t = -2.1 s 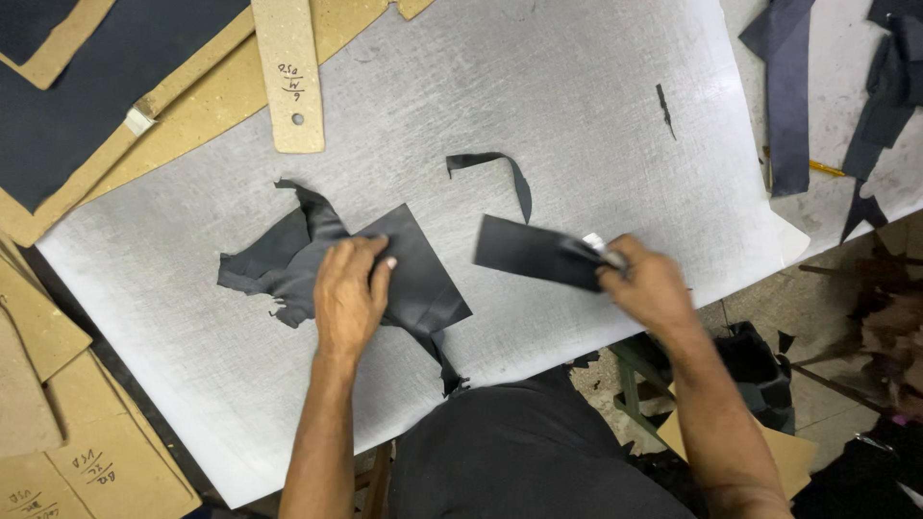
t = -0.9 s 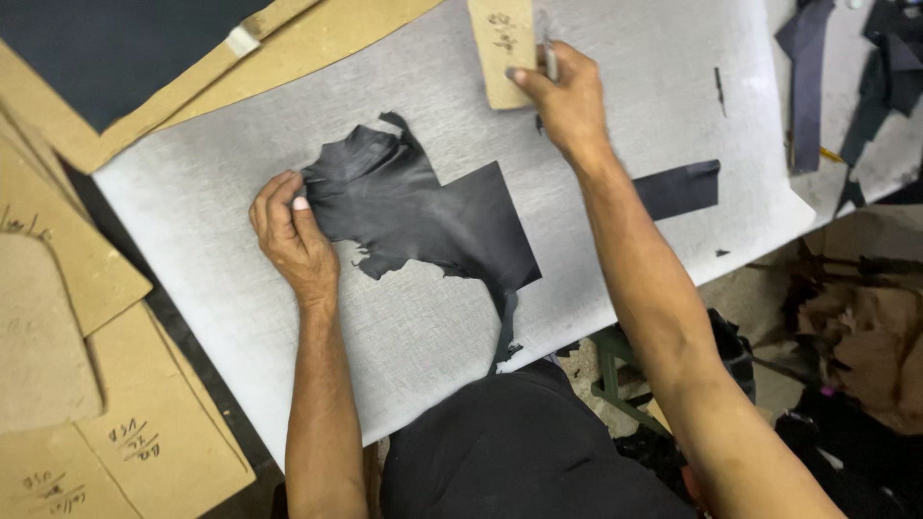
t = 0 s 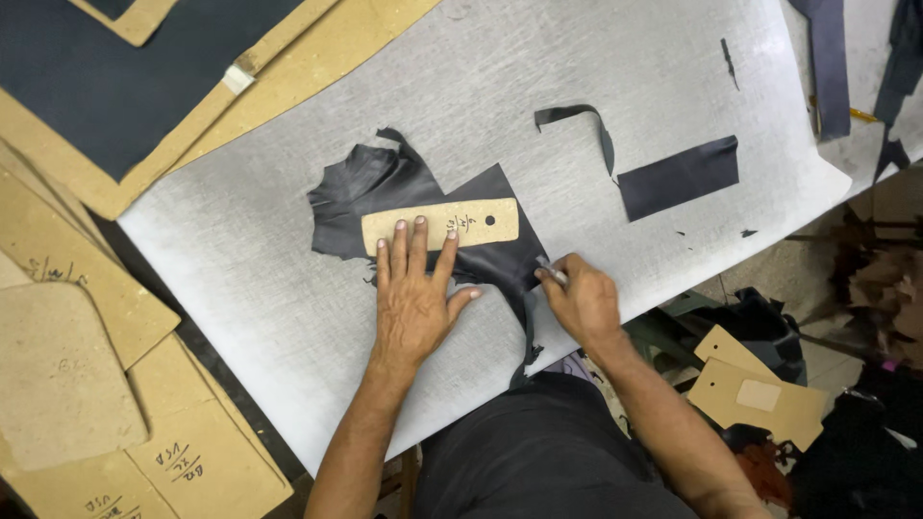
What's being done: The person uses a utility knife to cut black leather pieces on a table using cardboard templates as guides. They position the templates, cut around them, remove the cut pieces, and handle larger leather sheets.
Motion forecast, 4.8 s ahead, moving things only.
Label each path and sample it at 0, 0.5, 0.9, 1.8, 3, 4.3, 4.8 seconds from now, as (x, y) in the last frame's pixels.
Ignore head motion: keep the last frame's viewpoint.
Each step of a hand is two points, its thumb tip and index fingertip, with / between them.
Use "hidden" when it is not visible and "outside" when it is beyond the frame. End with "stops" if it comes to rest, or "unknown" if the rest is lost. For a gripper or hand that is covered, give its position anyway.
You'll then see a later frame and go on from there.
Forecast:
metal utility knife: (551, 270) (602, 257) (583, 220) (639, 199) (577, 273) (551, 278) (496, 269)
small oblong cardboard template with hole: (440, 226) (496, 228) (492, 231) (486, 233) (493, 224) (490, 235) (501, 232)
ragged black leather remnant: (397, 195) (439, 201) (455, 194) stops
left hand: (475, 290)/(448, 237) (523, 307)/(498, 247) (523, 311)/(494, 249) (516, 299)/(501, 247) (486, 253)/(500, 221) (490, 321)/(472, 258) (448, 238)/(468, 228)
right hand: (542, 268)/(557, 269) (604, 260)/(615, 258) (592, 240)/(592, 212) (572, 210)/(552, 193) (588, 292)/(589, 275) (549, 269)/(556, 244) (523, 275)/(511, 257)

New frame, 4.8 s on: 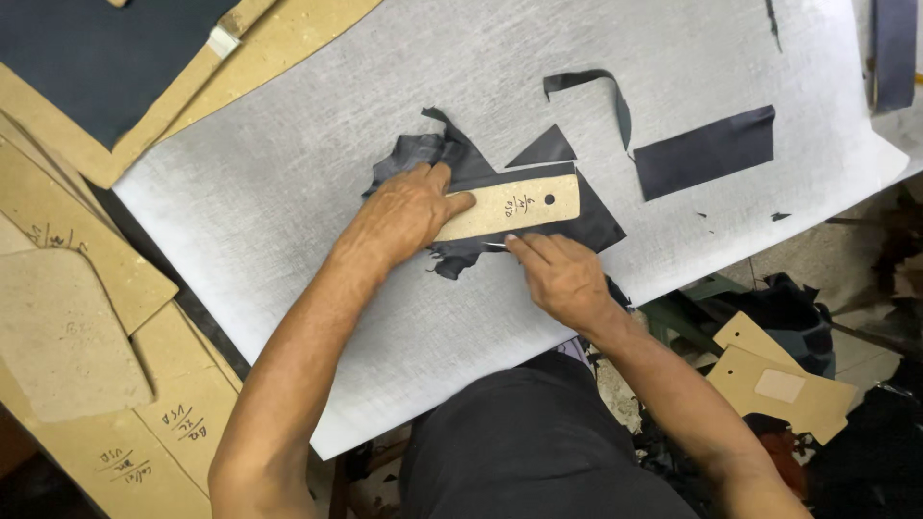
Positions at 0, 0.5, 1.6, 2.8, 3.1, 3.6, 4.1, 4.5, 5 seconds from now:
metal utility knife: (498, 245) (457, 244) (765, 126) (575, 204) (586, 200) (446, 217) (450, 243) (471, 242) (467, 245)
small oblong cardboard template with hole: (505, 206) (510, 207) (267, 127) stops
black leather rectangle: (704, 153) (704, 153) (686, 157) (504, 206) (507, 208) (519, 202) (522, 207) (524, 204) (527, 201)
left hand: (449, 211)/(471, 201) (433, 217)/(498, 196) (285, 200)/(246, 173) (456, 200)/(451, 182) (454, 189)/(456, 172) (466, 164)/(472, 160) (465, 163)/(477, 162) (465, 167)/(477, 165) (468, 188)/(486, 190)
right hand: (526, 253)/(513, 234) (483, 254)/(467, 240) (734, 146)/(750, 152) (559, 208)/(575, 196) (568, 214)/(590, 193) (447, 238)/(453, 214) (449, 262)/(457, 257) (493, 252)/(487, 245) (497, 255)/(479, 237)

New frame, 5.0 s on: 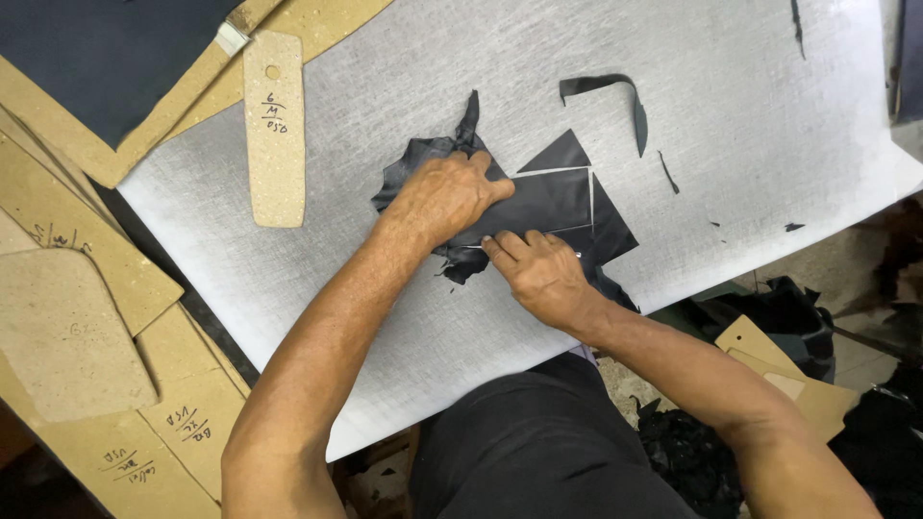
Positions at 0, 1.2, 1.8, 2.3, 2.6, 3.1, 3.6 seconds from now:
metal utility knife: (476, 248) (728, 80) (722, 109) (753, 73) (589, 109) (563, 133) (570, 182)
ragged black leather remnant: (425, 159) (425, 159) (425, 159) (425, 159) (434, 199) (429, 192) (568, 253)
black leather rectangle: (537, 203) (612, 23) outside stops
black leather rectangle: hidden (604, 54) outside stops
curved black leather strip: (625, 79) (625, 79) (625, 79) (625, 79) (605, 76) (600, 99) (579, 159)
left hand: (479, 189)/(496, 192) (626, 0)/outside outside (379, 276)/(370, 266) (508, 255)/(477, 252) (384, 183)/(345, 187) (563, 280)/(559, 275)
right hand: (507, 259)/(488, 241) (741, 82)/(742, 69) (732, 103)/(736, 87) (744, 69)/(750, 65) (599, 116)/(614, 96) (562, 148)/(576, 132) (564, 191)/(579, 186)

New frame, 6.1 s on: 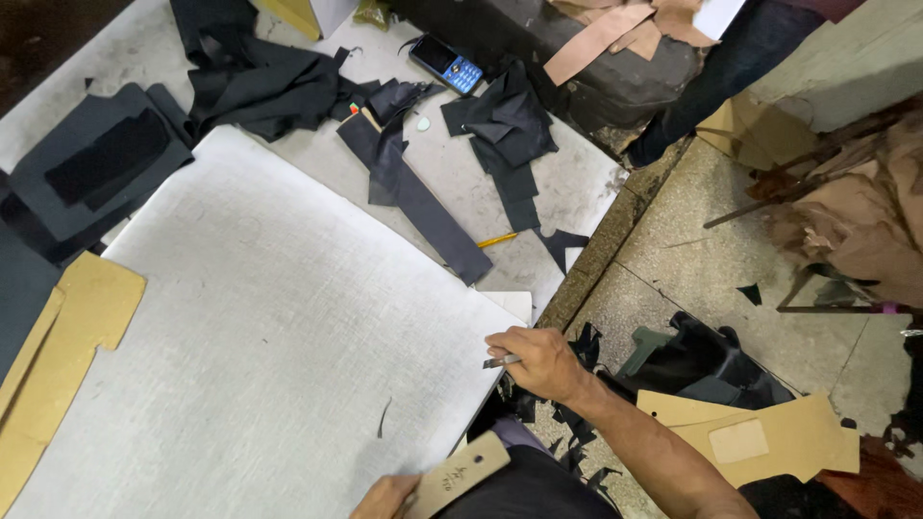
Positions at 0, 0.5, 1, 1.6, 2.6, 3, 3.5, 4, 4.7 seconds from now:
metal utility knife: (500, 360) (461, 331) (493, 302) (484, 206) stops
small oblong cardboard template with hole: (454, 476) hidden hidden hidden outside stops
right hand: (499, 352)/(492, 340) (462, 325)/(458, 313) (495, 302)/(494, 287) (392, 434)/(365, 379) (336, 324)/(318, 278) (325, 344)/(312, 294) outside outside outside

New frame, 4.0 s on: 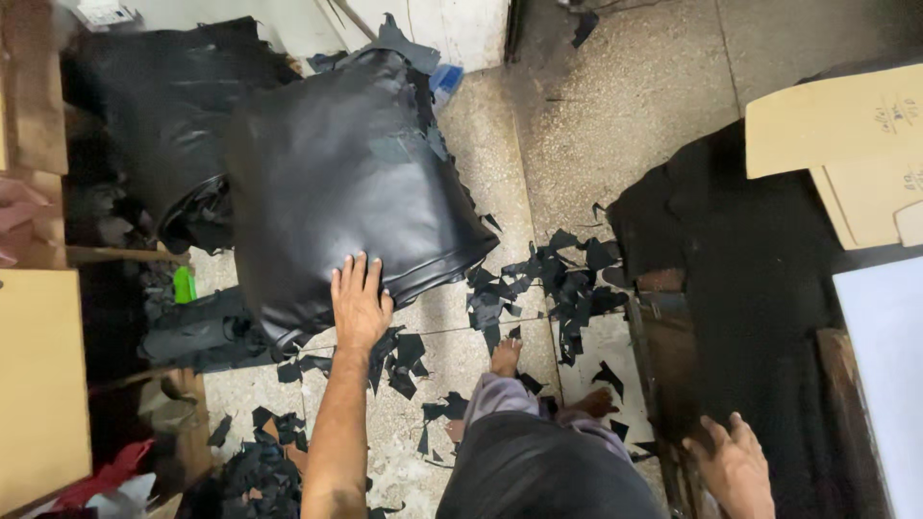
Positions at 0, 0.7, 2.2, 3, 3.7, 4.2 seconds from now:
large black leather hide: (353, 187) (358, 233) outside outside outside outside
left hand: (388, 289)/(378, 253) (524, 358)/(527, 352) outside (872, 363)/(889, 305) (882, 253)/(897, 200) (891, 254)/(888, 226)
right hand: (679, 431)/(701, 398) (576, 403)/(585, 352) outside outside outside outside

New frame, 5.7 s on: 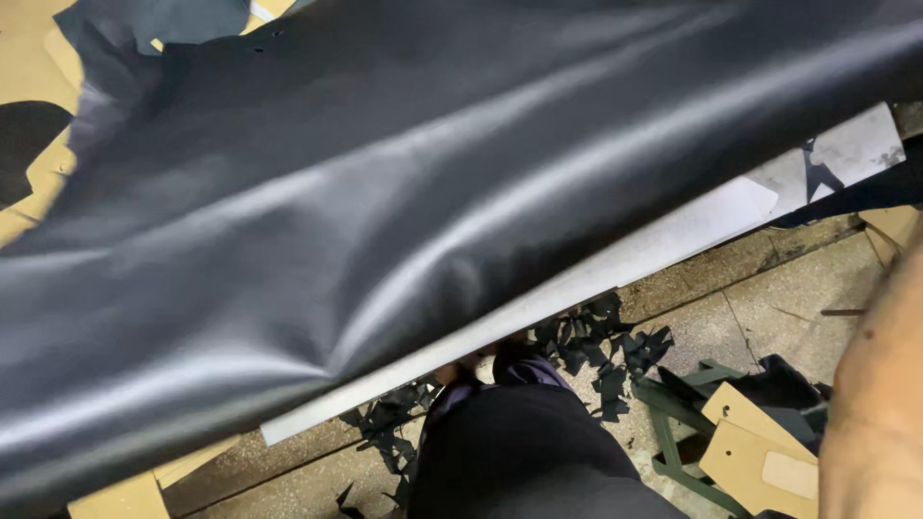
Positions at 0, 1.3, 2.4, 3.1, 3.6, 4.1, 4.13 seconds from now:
large black leather hide: (404, 202) (471, 235) (460, 238) stops
left hand: (195, 418)/(188, 411) (345, 472)/(346, 477) unknown

